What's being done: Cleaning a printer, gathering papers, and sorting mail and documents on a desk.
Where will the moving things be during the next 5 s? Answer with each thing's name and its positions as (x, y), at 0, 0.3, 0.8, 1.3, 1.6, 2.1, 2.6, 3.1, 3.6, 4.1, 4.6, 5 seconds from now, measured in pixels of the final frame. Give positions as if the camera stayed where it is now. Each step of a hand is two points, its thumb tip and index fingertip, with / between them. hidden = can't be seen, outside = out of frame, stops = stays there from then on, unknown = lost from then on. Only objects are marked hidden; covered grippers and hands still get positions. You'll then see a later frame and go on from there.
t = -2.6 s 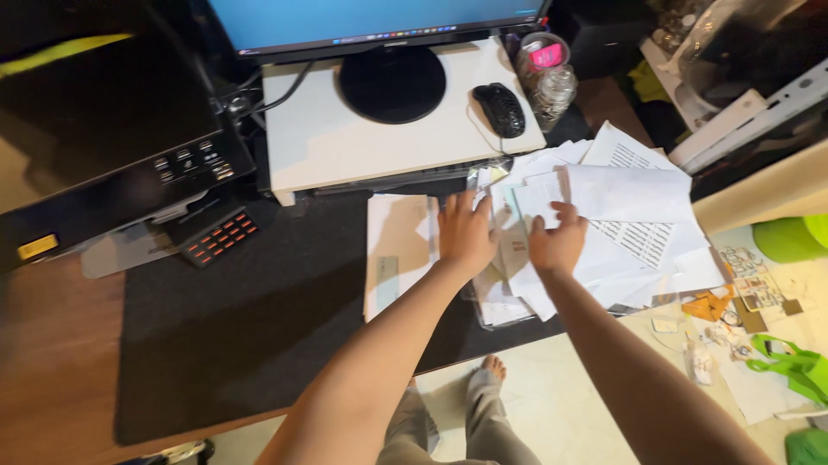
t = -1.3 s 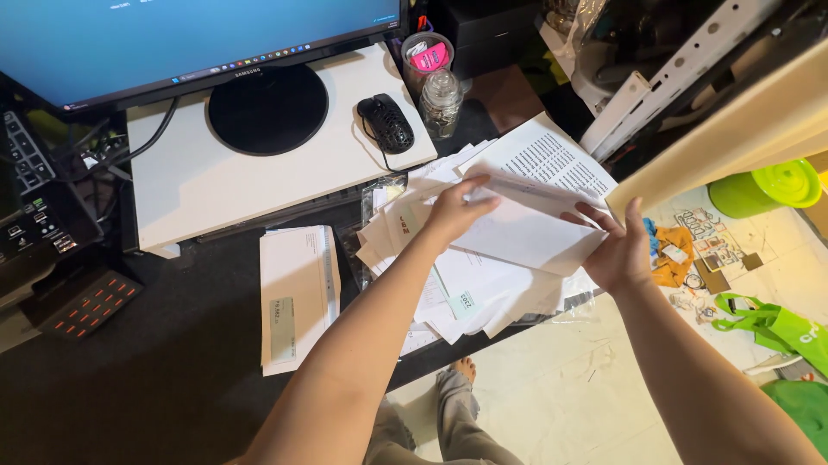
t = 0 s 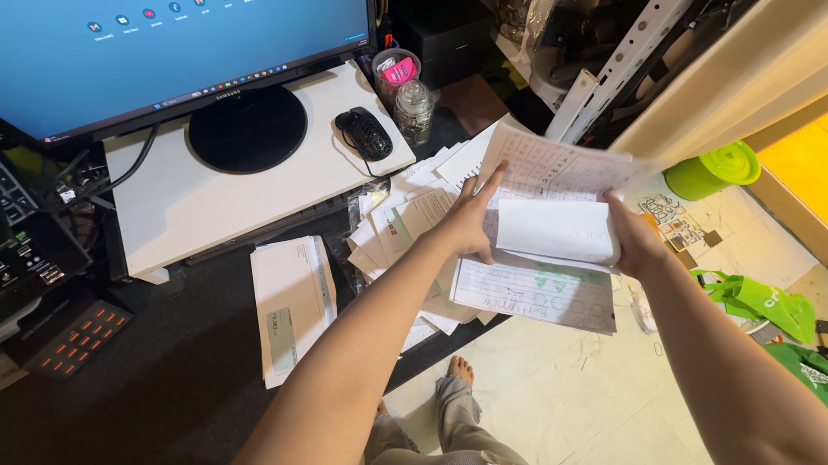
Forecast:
folded white worksheets: (551, 232) (544, 244) (555, 216) (571, 203) (543, 212) (534, 173) (546, 195) (523, 197) (475, 206) (391, 208) (333, 257) (277, 329)
left hand: (490, 265)/(504, 160) (485, 265)/(509, 181) (505, 184)/(486, 201) (491, 210)/(482, 195) (487, 160)/(461, 145) (540, 193)/(514, 169) (503, 213)/(494, 155) (500, 206)/(499, 191) (421, 211)/(419, 209) (332, 215)/(333, 209) (268, 263)/(268, 248) (204, 331)/(185, 296)
right hand: (614, 192)/(583, 202) (603, 194)/(578, 206) (629, 198)/(600, 196) (655, 200)/(622, 188) (599, 212)/(583, 208) (557, 231)/(561, 217) (578, 213)/(569, 195) (541, 202)/(547, 195) (512, 206)/(513, 205) (443, 208)/(442, 209) (379, 259)/(383, 250) (316, 331)/(322, 319)

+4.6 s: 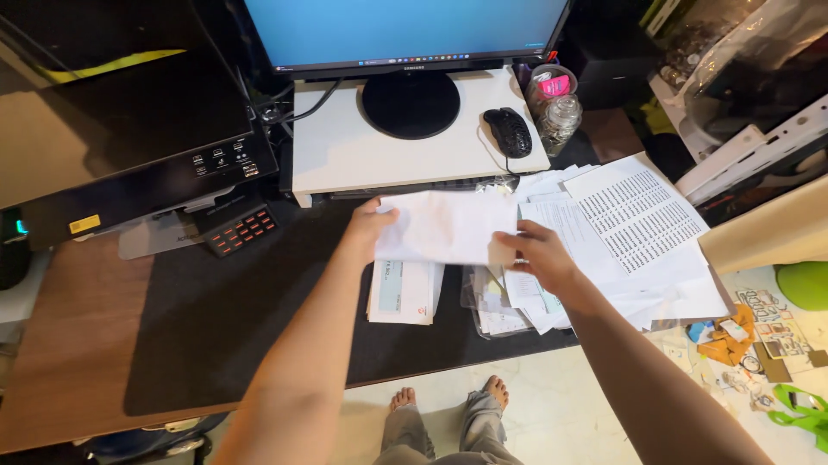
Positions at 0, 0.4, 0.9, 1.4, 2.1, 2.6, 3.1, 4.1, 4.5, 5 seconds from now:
folded white worksheets: (445, 227) (378, 274) (344, 269) (344, 269) (344, 269) (344, 269) (344, 269) (338, 263) (352, 276) (413, 220)
sheet printed with repeated names: (635, 213) (635, 213) (635, 213) (635, 213) (598, 237) (615, 198) (628, 177) (480, 242) (462, 242) (466, 239)
left hand: (398, 213)/(399, 201) (332, 252)/(325, 219) (428, 222)/(431, 191) (553, 256)/(548, 226) (567, 243)/(539, 218) (564, 222)/(526, 198) (570, 185)/(580, 165) (372, 260)/(390, 233) (341, 275)/(347, 254) (394, 214)/(393, 211)
right hand: (503, 235)/(504, 230) (428, 280)/(428, 274) (517, 241)/(523, 224) (592, 251)/(610, 235) (613, 262)/(676, 228) (658, 225)/(653, 218) (648, 225)/(640, 222) (518, 249)/(507, 242) (501, 253)/(489, 243) (498, 260)/(491, 245)

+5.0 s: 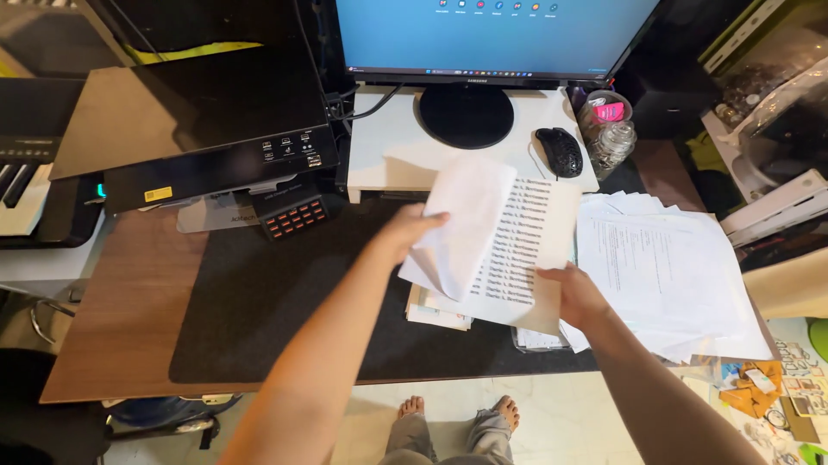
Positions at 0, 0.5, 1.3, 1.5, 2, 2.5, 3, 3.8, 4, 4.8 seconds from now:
folded white worksheets: (458, 225) (402, 251) (381, 262) stops
sheet printed with repeated names: (507, 248) (435, 258) (418, 265) stops
bunch of papers with a printed letter on top: (643, 265) (643, 265) (643, 265) (643, 265) (683, 251) (745, 203) (810, 291) (748, 229) (676, 277) (684, 197)
left hand: (446, 216)/(442, 214) (390, 253)/(370, 224) (579, 266)/(579, 228) (605, 260)/(607, 220) (626, 258)/(619, 226) (631, 214)/(600, 209) (614, 253)/(614, 209) (600, 214)/(600, 196) (603, 234)/(607, 220) (587, 264)/(557, 218)
right hand: (541, 270)/(533, 255) (464, 278)/(460, 266) (643, 278)/(670, 268) (651, 294)/(714, 271) (697, 260)/(689, 251) (714, 238)/(718, 238) (767, 323)/(795, 327) (761, 252)/(748, 242) (675, 259)/(665, 240) (715, 211)/(732, 192)

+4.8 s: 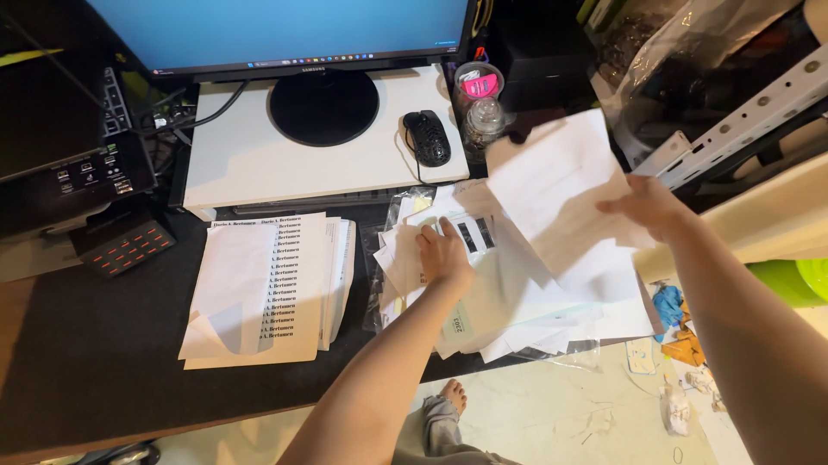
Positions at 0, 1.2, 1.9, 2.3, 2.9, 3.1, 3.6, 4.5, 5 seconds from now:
bunch of papers with a printed letter on top: (567, 191) (555, 217) (529, 275) (529, 275) (529, 275) (529, 275) (529, 275) (529, 275) (554, 253)
clear plastic packet with white card: (476, 232) (447, 143) (542, 134) (610, 127) (682, 65) (711, 58) (717, 66) (687, 71) (687, 71)
left hand: (471, 272)/(437, 224) (418, 166)/(417, 167) (506, 175)/(499, 159) (579, 160)/(571, 148) (641, 67)/(641, 49) (669, 61)/(657, 49) (668, 72)/(666, 44) (486, 234)/(475, 218) (461, 262)/(447, 239)
right hand: (603, 202)/(624, 179) (583, 230)/(570, 227) (551, 193)/(541, 188) (599, 166)/(601, 166) (642, 145)/(636, 141) (645, 148)/(639, 146) (649, 166)/(640, 166) (516, 270)/(541, 231) (579, 255)/(595, 254)

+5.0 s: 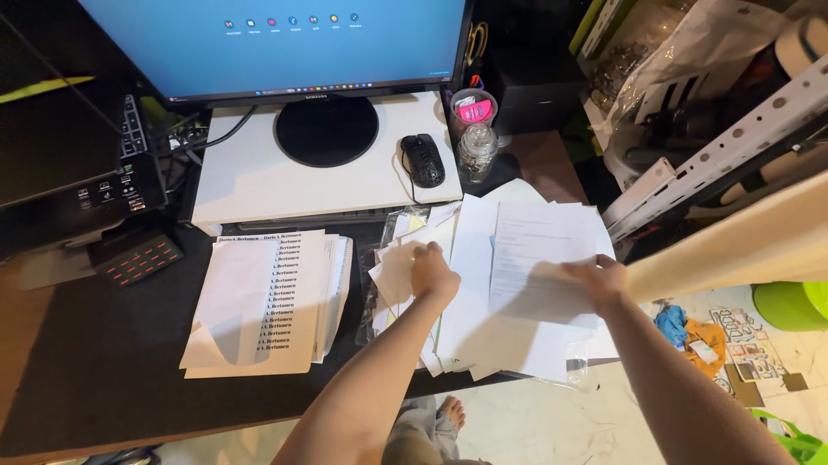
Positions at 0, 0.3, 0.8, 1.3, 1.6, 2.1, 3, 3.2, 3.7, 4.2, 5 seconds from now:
bunch of papers with a printed letter on top: (541, 265) (530, 279) (533, 255) (528, 265) (520, 259) (577, 307) (498, 284) (509, 261) (603, 280) (500, 294) (529, 223)
left hand: (450, 275)/(436, 252) (474, 270)/(447, 264) (499, 249)/(490, 240) (442, 257)/(436, 237) (448, 241)/(448, 226) (471, 297)/(464, 252) (461, 270)/(442, 248) (456, 250)/(457, 233) (428, 260)/(435, 252) (474, 274)/(479, 260) (471, 237)/(470, 216)
right hand: (566, 267)/(583, 265) (568, 279)/(573, 276) (566, 263)/(568, 253) (552, 278)/(551, 278) (556, 273)/(567, 271) (610, 326)/(614, 333) (517, 301)/(564, 301) (523, 291)/(536, 290) (599, 319)/(616, 301) (525, 318)/(568, 322) (531, 281)/(553, 260)

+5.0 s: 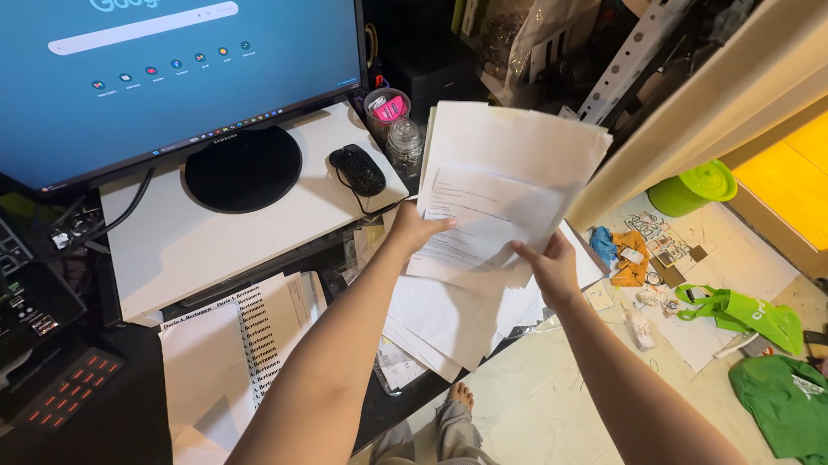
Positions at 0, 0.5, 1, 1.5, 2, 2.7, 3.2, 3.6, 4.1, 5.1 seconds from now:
bunch of papers with a printed letter on top: (502, 196) (467, 265) (467, 273) (471, 275) (510, 218) (557, 182) (539, 199) (531, 205) (500, 257) (466, 266)
left hand: (456, 225)/(446, 207) (427, 251)/(411, 229) (437, 263)/(412, 245) (438, 259)/(426, 240) (467, 209)/(460, 187) (498, 189)/(479, 161) (484, 227)/(475, 210) (473, 232)/(462, 225) (459, 260)/(449, 243) (429, 279)/(428, 261)
right hand: (521, 245)/(532, 221) (482, 297)/(510, 295) (490, 285)/(509, 293) (487, 290)/(496, 288) (540, 236)/(542, 223) (565, 216)/(575, 201) (551, 246)/(561, 230) (537, 257)/(547, 245) (519, 295)/(531, 298) (508, 298)/(513, 272)

